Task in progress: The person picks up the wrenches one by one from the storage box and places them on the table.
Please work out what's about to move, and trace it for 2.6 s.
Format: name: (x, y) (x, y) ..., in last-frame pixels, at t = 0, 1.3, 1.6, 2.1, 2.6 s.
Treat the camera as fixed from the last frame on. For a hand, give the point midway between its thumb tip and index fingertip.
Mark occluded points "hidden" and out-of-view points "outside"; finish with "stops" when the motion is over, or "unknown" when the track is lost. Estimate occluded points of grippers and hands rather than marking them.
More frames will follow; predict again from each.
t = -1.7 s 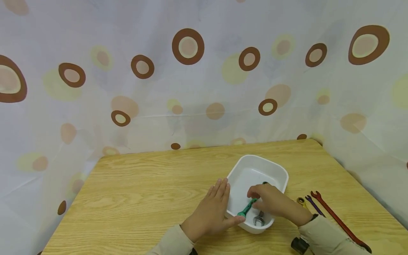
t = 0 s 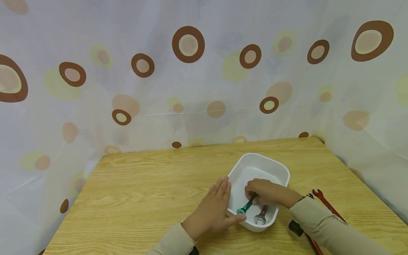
green wrench: (252, 199) (251, 193) (253, 186) (262, 169) hidden
right hand: (255, 199) (255, 192) (255, 187) (265, 170) unknown

